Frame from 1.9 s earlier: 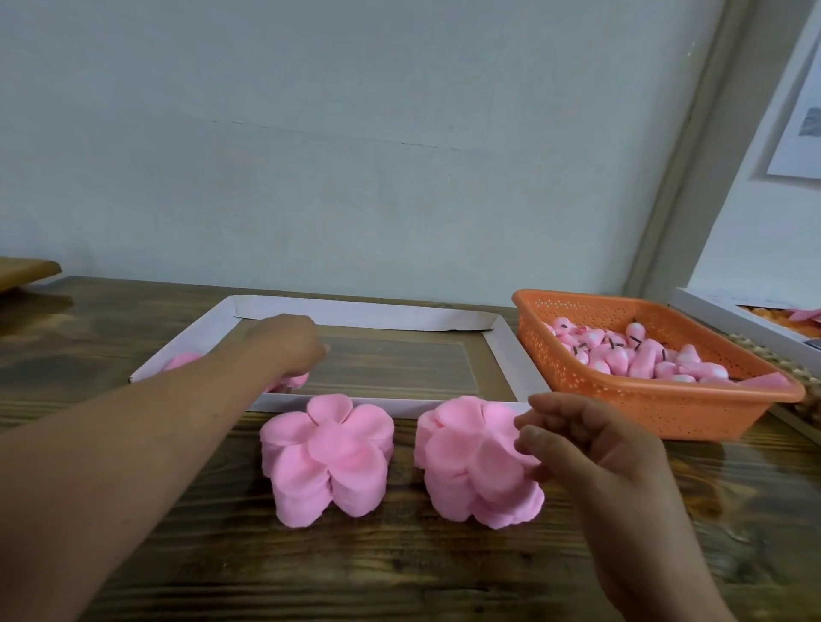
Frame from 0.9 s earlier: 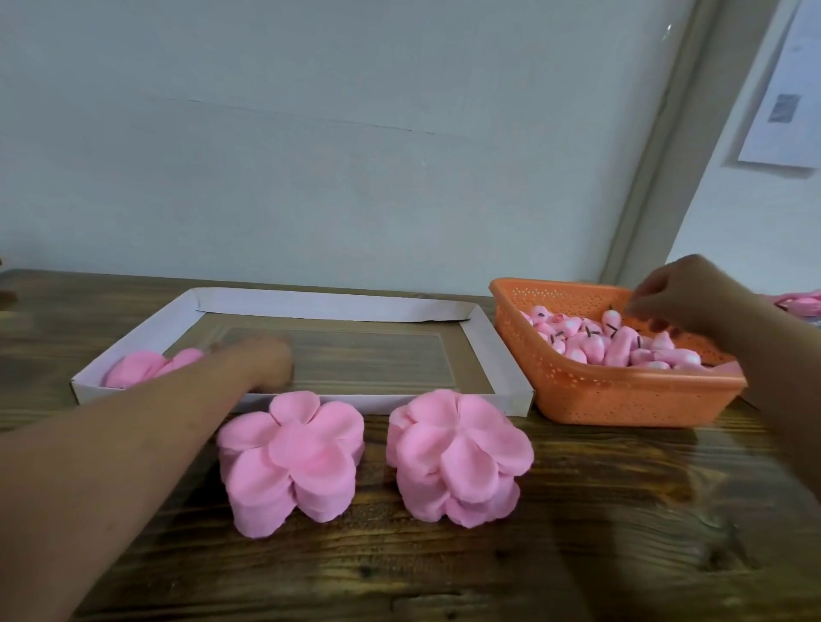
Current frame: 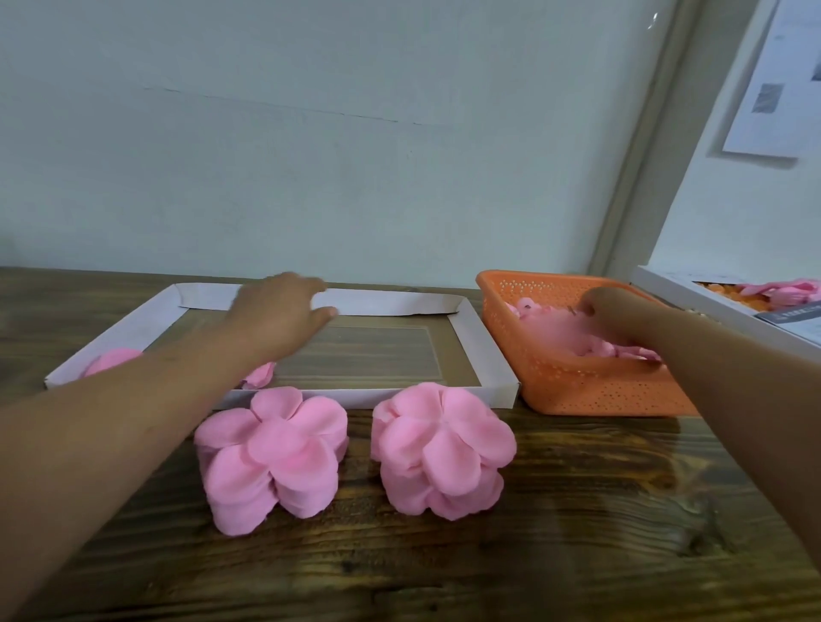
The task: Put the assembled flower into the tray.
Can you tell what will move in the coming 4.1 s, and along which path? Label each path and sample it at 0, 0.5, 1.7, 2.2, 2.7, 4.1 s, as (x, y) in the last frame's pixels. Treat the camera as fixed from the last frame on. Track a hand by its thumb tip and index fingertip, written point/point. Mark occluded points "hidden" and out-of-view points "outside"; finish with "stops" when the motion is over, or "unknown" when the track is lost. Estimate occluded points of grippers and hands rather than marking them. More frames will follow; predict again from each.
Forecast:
pink foam bud with stem: hidden (595, 307) (597, 291) (535, 323) (508, 356) (474, 379)
pink five-petal sheet: (444, 428) (444, 429) (444, 428) (444, 371) (438, 359) (433, 381)
left hand: (335, 305)/(324, 281) (432, 404)/(445, 401) (425, 406)/(431, 409) (439, 380)/(452, 359) (434, 349)/(446, 342) (420, 355)/(448, 366)
right hand: (579, 322)/(586, 330) (585, 316)/(580, 310) (583, 298)/(577, 285) (530, 314)/(526, 316) (477, 365)/(473, 344) (445, 396)/(454, 370)

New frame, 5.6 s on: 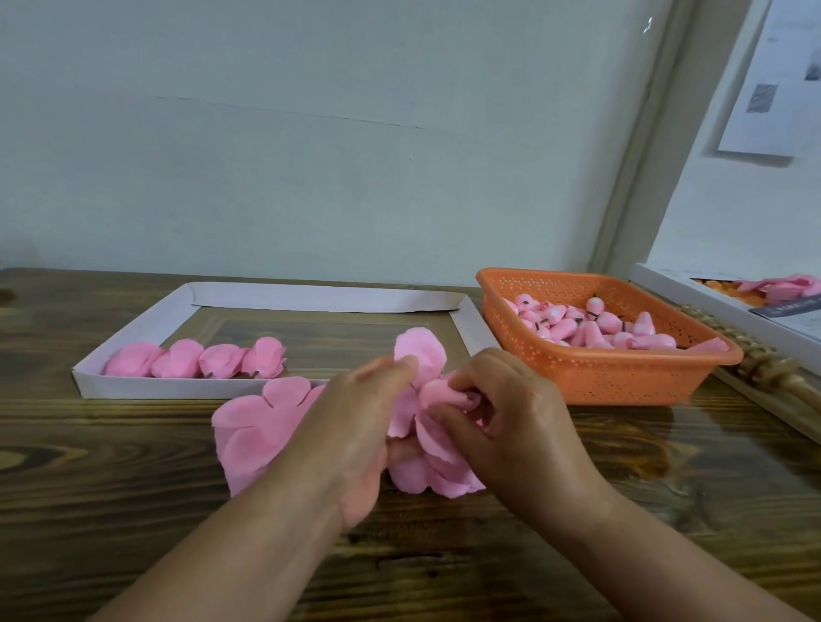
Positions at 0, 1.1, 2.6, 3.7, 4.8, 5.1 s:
pink five-petal sheet: (426, 392) (441, 426) (433, 423) (432, 417) (442, 435) (440, 434)
left hand: (416, 362)/(444, 381) (446, 417)/(457, 392) (434, 405)/(454, 403) (405, 400)/(430, 404) (432, 397)/(463, 405) (430, 402)/(453, 414)
right hand: (437, 406)/(455, 403) (421, 398)/(458, 386) (460, 407)/(441, 387) (443, 404)/(431, 389) (446, 416)/(439, 393) (440, 417)/(442, 394)

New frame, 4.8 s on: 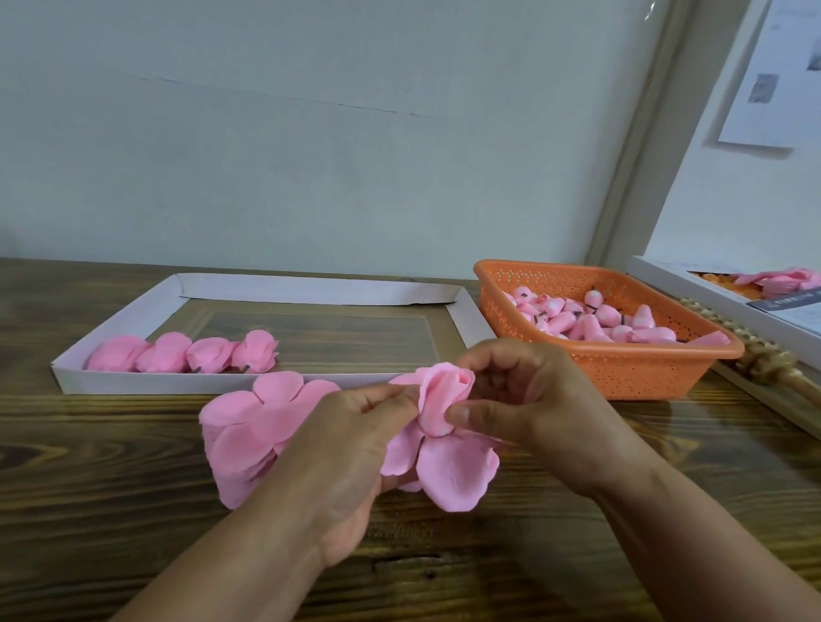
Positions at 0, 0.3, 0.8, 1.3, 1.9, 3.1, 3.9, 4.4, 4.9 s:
pink foam bud with stem: (441, 401) (440, 401) (446, 412) (448, 399) (440, 432) (442, 422) (426, 418) (433, 400) (425, 406)
pink five-petal sheet: (441, 432) (440, 431) (440, 437) (439, 418) (449, 455) (439, 457) (414, 453) (427, 431) (422, 438)
left hand: (430, 393)/(463, 401) (428, 398)/(453, 410) (434, 403)/(458, 414) (405, 378)/(452, 396) (425, 320)/(501, 427) (433, 425)/(444, 423) (436, 424)/(440, 437) (414, 444)/(430, 418) (410, 398)/(403, 387)
right hand: (446, 413)/(439, 388) (439, 413)/(442, 389) (446, 420)/(442, 406) (455, 401)/(454, 399) (426, 427)/(411, 428) (436, 399)/(441, 395) (427, 402)/(426, 402) (445, 380)/(444, 388) (430, 381)/(430, 395)

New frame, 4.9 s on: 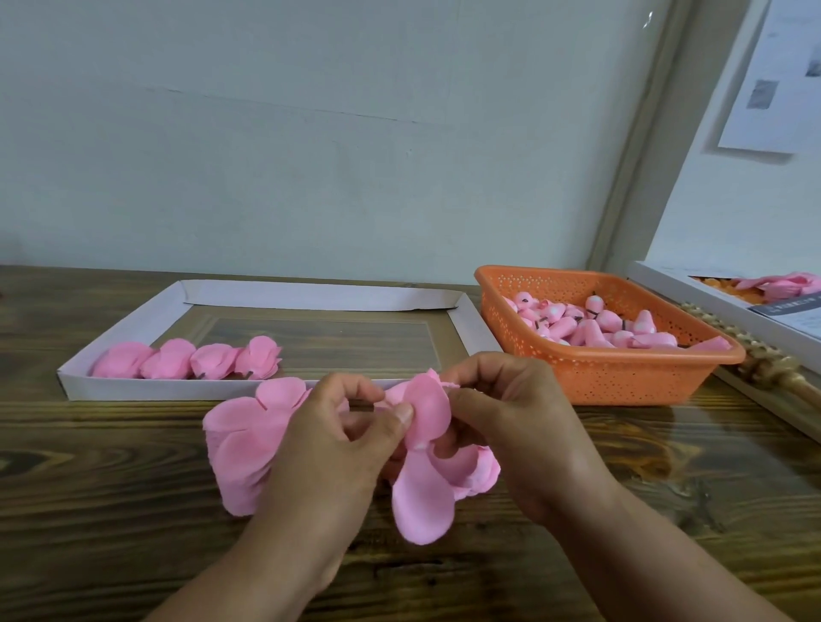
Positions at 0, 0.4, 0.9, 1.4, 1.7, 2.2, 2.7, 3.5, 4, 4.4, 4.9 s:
pink foam bud with stem: (426, 412) (422, 409) (416, 411) (419, 410) (418, 409) (413, 409) (401, 408) (415, 411) (417, 406) (408, 382) (437, 383)
pink five-petal sheet: (423, 444) (421, 443) (414, 444) (418, 445) (418, 444) (418, 445) (408, 443) (413, 452) (409, 446) (400, 424) (436, 404)
left hand: (412, 404)/(404, 393) (434, 418)/(456, 388) (414, 408)/(451, 407) (420, 401)/(453, 390) (416, 401)/(447, 391) (428, 411)/(449, 367) (413, 408)/(433, 371) (416, 411)/(442, 421) (421, 411)/(449, 405) (421, 401)/(418, 391) (442, 422)/(468, 405)
right hand: (431, 387)/(430, 401) (427, 387)/(425, 397) (451, 421)/(439, 397) (426, 394)/(438, 399) (415, 406)/(424, 407) (412, 398)/(429, 417) (407, 414)/(404, 419) (402, 395)/(402, 347) (399, 381)/(407, 374) (483, 450)/(478, 411) (408, 448)/(403, 426)

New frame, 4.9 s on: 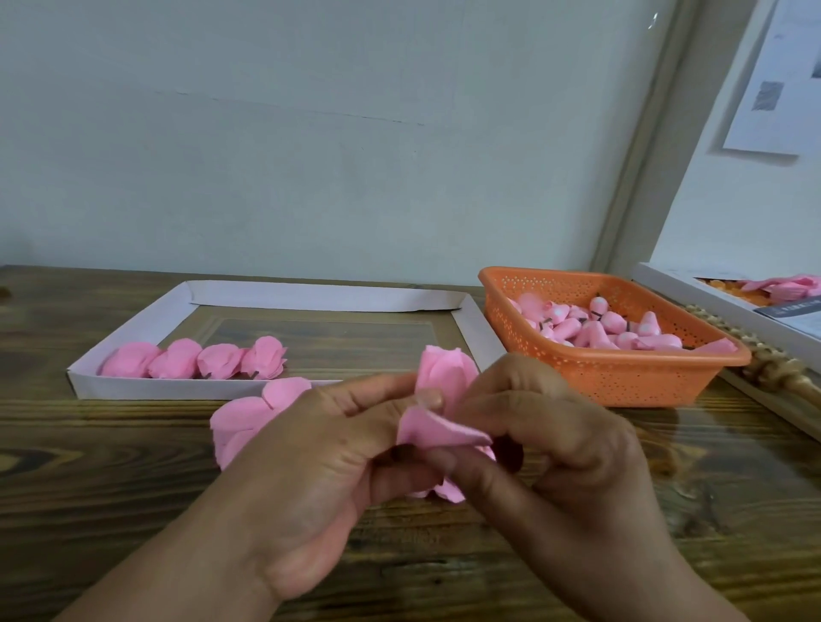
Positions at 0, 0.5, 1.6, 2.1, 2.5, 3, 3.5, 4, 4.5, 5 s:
pink foam bud with stem: (444, 383) (444, 384) (433, 443) (410, 424) (414, 420) (415, 419) (451, 486) (454, 489) (454, 470) (433, 424)
pink five-petal sheet: (443, 404) (453, 398) (433, 440) (409, 418) (413, 413) (413, 414) (452, 481) (455, 485) (454, 465) (433, 420)
left hand: (448, 422)/(474, 406) (458, 427)/(477, 406) (454, 515)/(477, 448) (381, 590)/(451, 460) (386, 557)/(455, 448) (392, 528)/(447, 446) (453, 482)/(495, 461) (454, 525)/(485, 493) (452, 520)/(476, 485) (443, 462)/(466, 418)
right hand: (415, 448)/(411, 426) (429, 424)/(456, 433) (447, 432)/(443, 434) (531, 429)/(508, 422) (506, 425)/(483, 412) (489, 446)/(479, 426) (448, 478)/(424, 439) (442, 508)/(456, 447) (470, 514)/(469, 463) (444, 398)/(446, 427)

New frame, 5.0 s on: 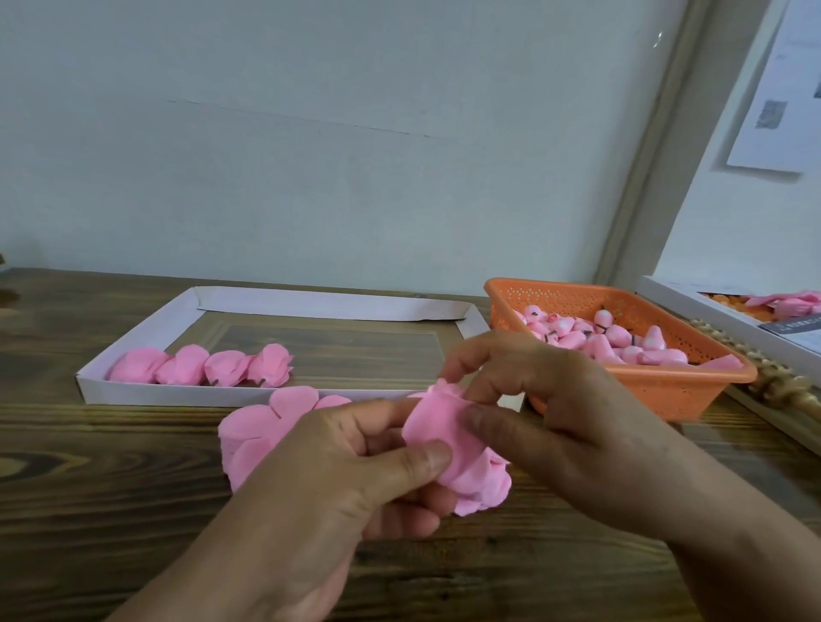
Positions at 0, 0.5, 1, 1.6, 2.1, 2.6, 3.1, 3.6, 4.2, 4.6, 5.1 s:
pink foam bud with stem: (446, 439) (441, 372) (435, 374) (439, 375) (442, 383) (433, 383) (434, 367) (466, 340) (492, 343) (496, 337) (501, 336)
pink five-petal sheet: (446, 435) (441, 369) (435, 371) (441, 372) (443, 381) (433, 380) (434, 364) (467, 338) (493, 342) (497, 336) (502, 334)
pink five-petal sheet: (458, 436) (458, 436) (458, 436) (458, 436) (458, 436) (458, 436) (458, 436) (458, 436) (458, 426) (447, 417) (451, 415)
left hand: (458, 478)/(478, 433) (434, 347)/(460, 366) (426, 356)/(448, 360) (438, 394)/(456, 383) (448, 393)/(466, 380) (440, 394)/(451, 383) (434, 358)/(453, 362) (427, 332)/(434, 330) (420, 391)/(417, 391) (422, 354)/(431, 371) (429, 360)/(440, 348)
right hand: (457, 412)/(458, 442) (447, 348)/(456, 389) (443, 370)/(453, 395) (447, 374)/(456, 344) (446, 381)/(453, 387) (449, 392)/(430, 354) (426, 345)/(444, 349) (470, 323)/(476, 331) (501, 328)/(504, 336) (506, 324)/(513, 330) (513, 322)/(521, 332)

